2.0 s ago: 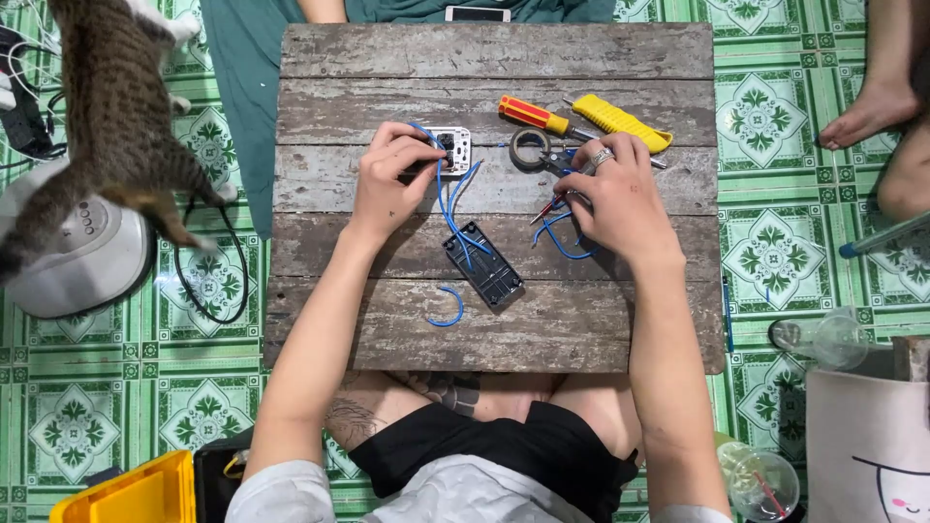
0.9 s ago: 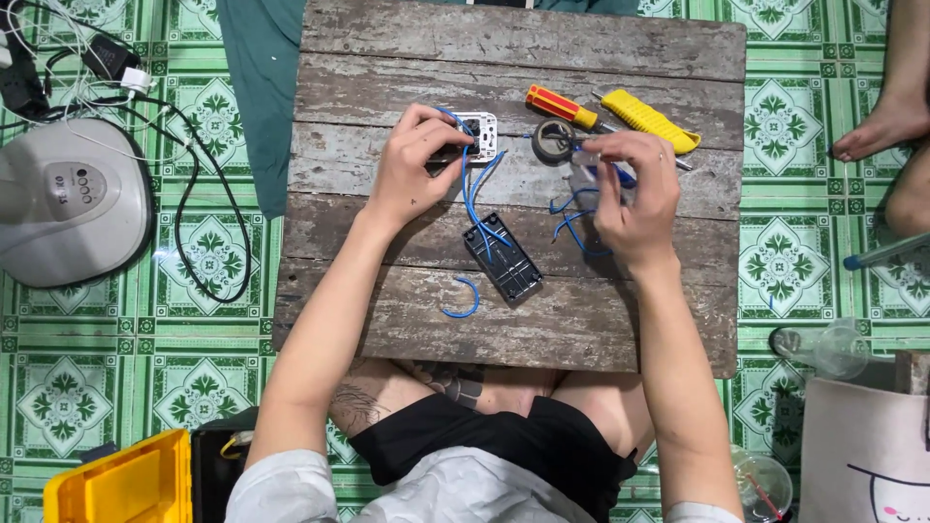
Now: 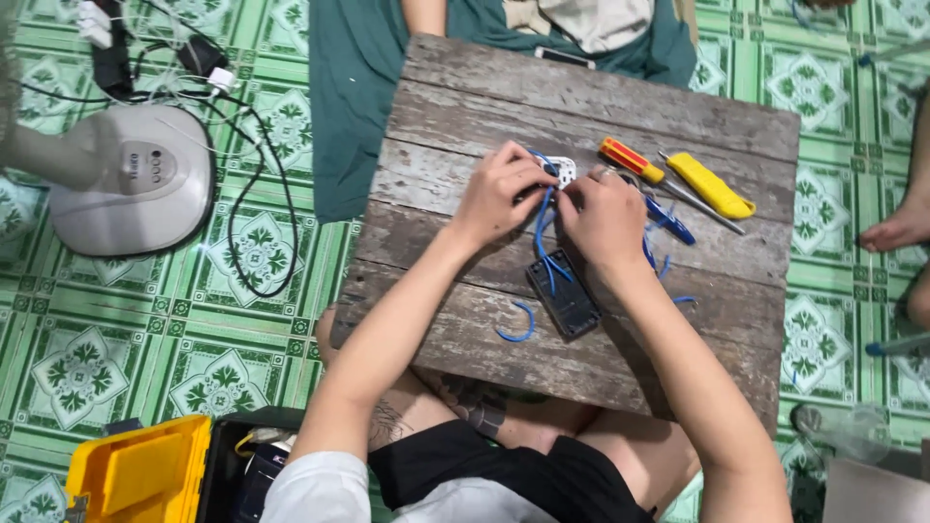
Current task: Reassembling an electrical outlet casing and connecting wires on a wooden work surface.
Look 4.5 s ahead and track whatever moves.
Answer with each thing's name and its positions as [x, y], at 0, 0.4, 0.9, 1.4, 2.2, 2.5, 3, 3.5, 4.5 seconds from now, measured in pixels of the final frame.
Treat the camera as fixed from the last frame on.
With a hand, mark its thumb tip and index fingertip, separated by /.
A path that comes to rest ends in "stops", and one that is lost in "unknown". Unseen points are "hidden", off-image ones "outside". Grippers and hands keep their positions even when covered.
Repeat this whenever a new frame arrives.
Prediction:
white electrical outlet module: [557, 173] [558, 172] [553, 183] [551, 181] [545, 182] [546, 182] [544, 178] [544, 179] [540, 187]
left hand: [546, 188]/[550, 184] [551, 190]/[553, 188] [550, 191]/[549, 188] [547, 204]/[543, 193] [546, 200]/[542, 192] [546, 199]/[541, 192] [546, 197]/[541, 190] [543, 197]/[540, 190] [543, 198]/[533, 193]
right hand: [564, 197]/[570, 197] [572, 201]/[575, 195] [581, 203]/[581, 192] [562, 199]/[555, 192] [561, 199]/[562, 179] [559, 200]/[563, 184] [556, 203]/[551, 183] [554, 211]/[550, 181] [571, 205]/[563, 186]

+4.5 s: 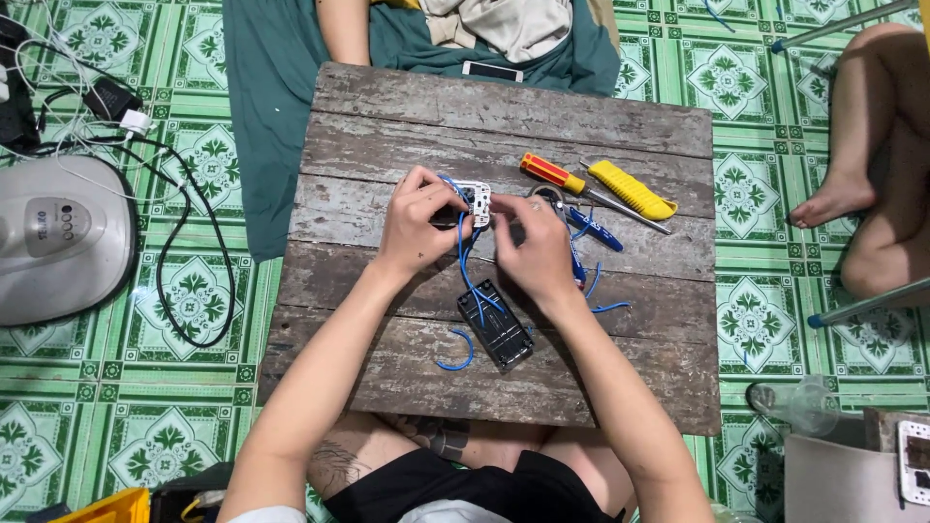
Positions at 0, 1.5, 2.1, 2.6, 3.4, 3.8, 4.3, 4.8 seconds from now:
small red tester screwdriver: [547, 284] [547, 284] [547, 284] [537, 259] [509, 242] [508, 241] [503, 245] [494, 251]
right hand: [501, 218]/[489, 201] [587, 235]/[596, 225] [574, 246]/[589, 237] [538, 266]/[538, 256] [524, 245]/[515, 242] [525, 241]/[516, 242] stops

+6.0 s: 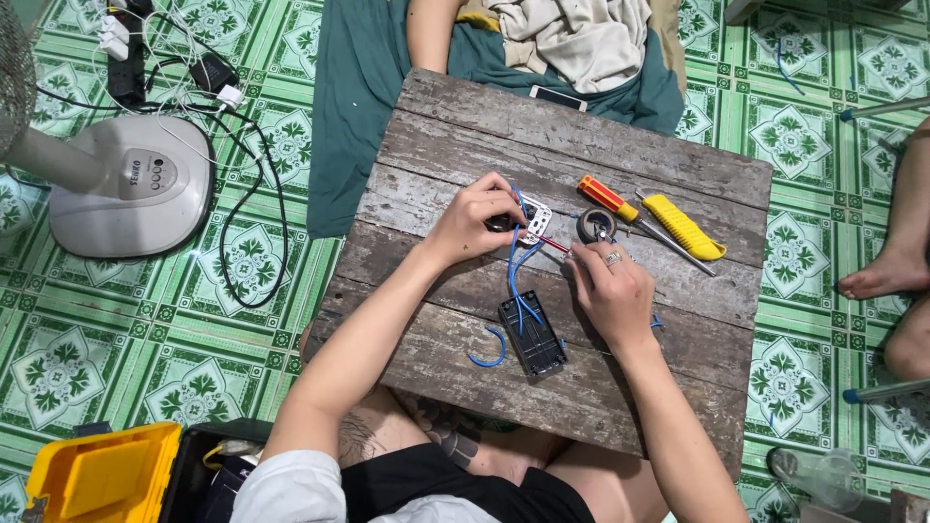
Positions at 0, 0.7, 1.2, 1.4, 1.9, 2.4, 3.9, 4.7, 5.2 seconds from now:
left hand: [525, 229]/[520, 223] [525, 229]/[520, 223] [528, 228]/[521, 223] [526, 228]/[521, 223] [533, 238]/[531, 231] [531, 241]/[526, 235] stops
right hand: [570, 255]/[574, 248] [571, 256]/[578, 249] [572, 254]/[578, 247] [570, 256]/[578, 253] [560, 260]/[566, 256] [583, 265]/[591, 260] [580, 267]/[585, 260] stops

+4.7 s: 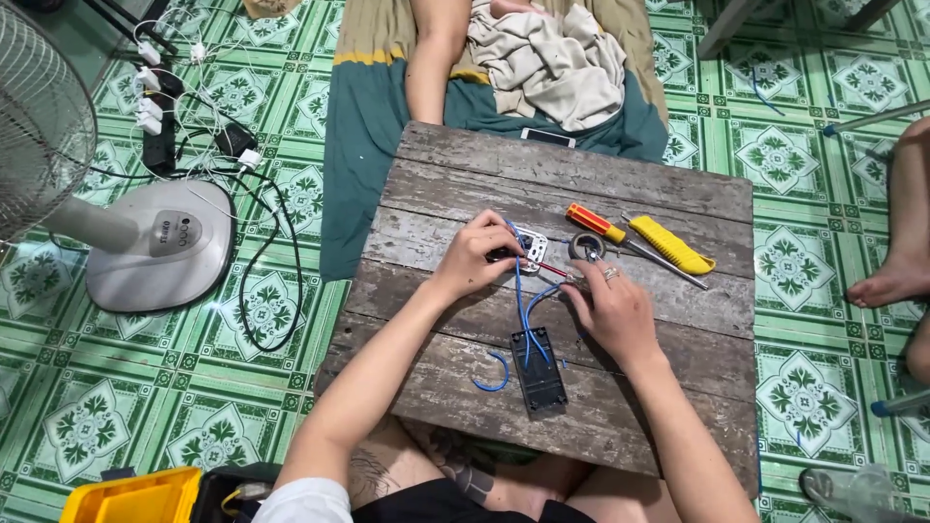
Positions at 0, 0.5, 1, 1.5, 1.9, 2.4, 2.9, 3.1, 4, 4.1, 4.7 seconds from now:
white electrical outlet module: [525, 248] [525, 250] [525, 251] [522, 250] [508, 241] [500, 242] [500, 247] [516, 247] stops
small red tester screwdriver: [555, 270] [555, 272] [556, 271] [548, 275] [536, 267] [531, 269] [529, 272] [539, 274] stops
left hand: [519, 260]/[519, 255] [518, 261]/[518, 256] [520, 261]/[519, 256] [521, 262]/[516, 258] [498, 254]/[501, 244] [488, 254]/[491, 242] [492, 262]/[493, 248] [514, 253]/[509, 251] [501, 255]/[502, 256] stops
right hand: [566, 284]/[574, 266] [567, 285]/[575, 269] [572, 278]/[578, 274] [562, 284]/[566, 277] [545, 284]/[557, 266] [554, 283]/[552, 264] [552, 287]/[553, 271] stops

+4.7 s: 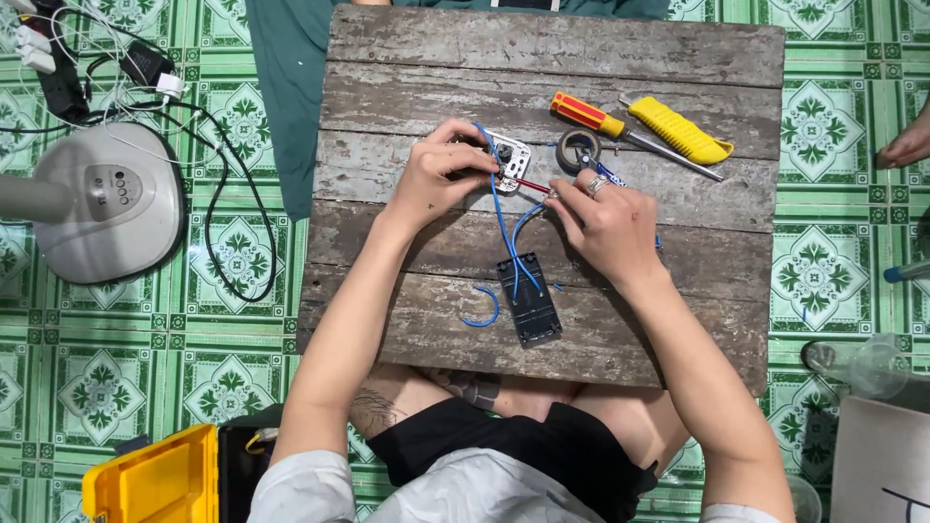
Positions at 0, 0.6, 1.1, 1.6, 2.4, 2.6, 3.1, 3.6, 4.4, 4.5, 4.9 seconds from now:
small red tester screwdriver: [538, 187] [539, 187] [541, 185] [541, 184] [547, 181] [546, 182] [543, 182] [542, 183] [569, 162] stops
left hand: [497, 172]/[494, 171] [498, 173]/[494, 168] [505, 169]/[498, 168] [507, 166]/[501, 167] [505, 165]/[503, 163] [508, 161]/[505, 162] [510, 163]/[505, 165] [509, 162]/[503, 163] [510, 157]/[505, 158] stops
right hand: [554, 196]/[557, 187] [553, 196]/[560, 189] [556, 198]/[558, 195] [559, 199]/[560, 191] [559, 183]/[565, 177] [558, 187]/[563, 184] [553, 192]/[557, 189] [556, 196]/[556, 188] [582, 173]/[586, 164] stops

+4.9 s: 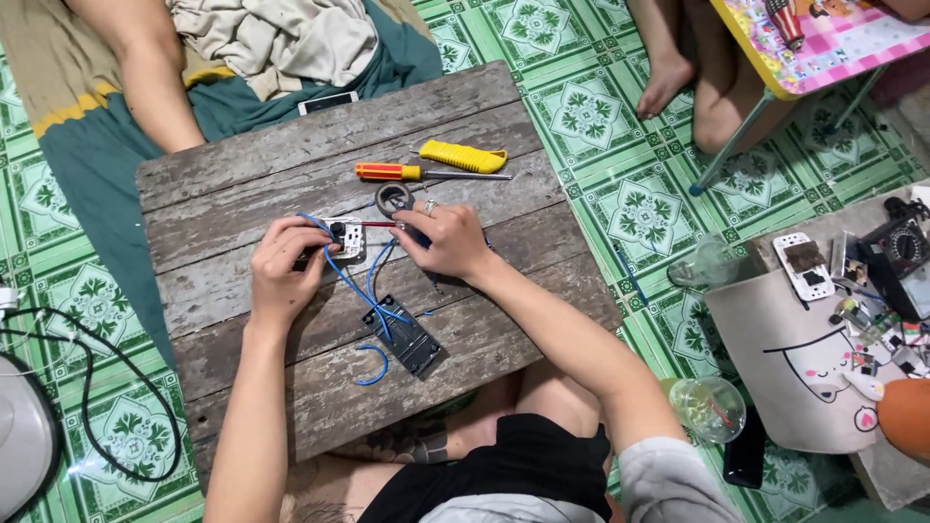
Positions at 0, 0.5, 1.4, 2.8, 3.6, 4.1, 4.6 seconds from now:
white electrical outlet module: [339, 240] [342, 239] [341, 237] [318, 238] [329, 237] [320, 231] [321, 232]
small red tester screwdriver: [382, 224] [398, 219] [402, 216] [357, 263] [400, 285] stops
left hand: [336, 237]/[331, 242] [338, 237]/[333, 244] [345, 242]/[334, 251] [329, 253]/[320, 230] [304, 257]/[317, 231] [374, 258]/[373, 253] [374, 256]/[374, 250]
right hand: [396, 228]/[397, 220] [396, 228]/[396, 220] [399, 226]/[399, 216] [394, 248]/[390, 235] [394, 236]/[385, 235] [392, 251]/[379, 248] [389, 243]/[384, 239]

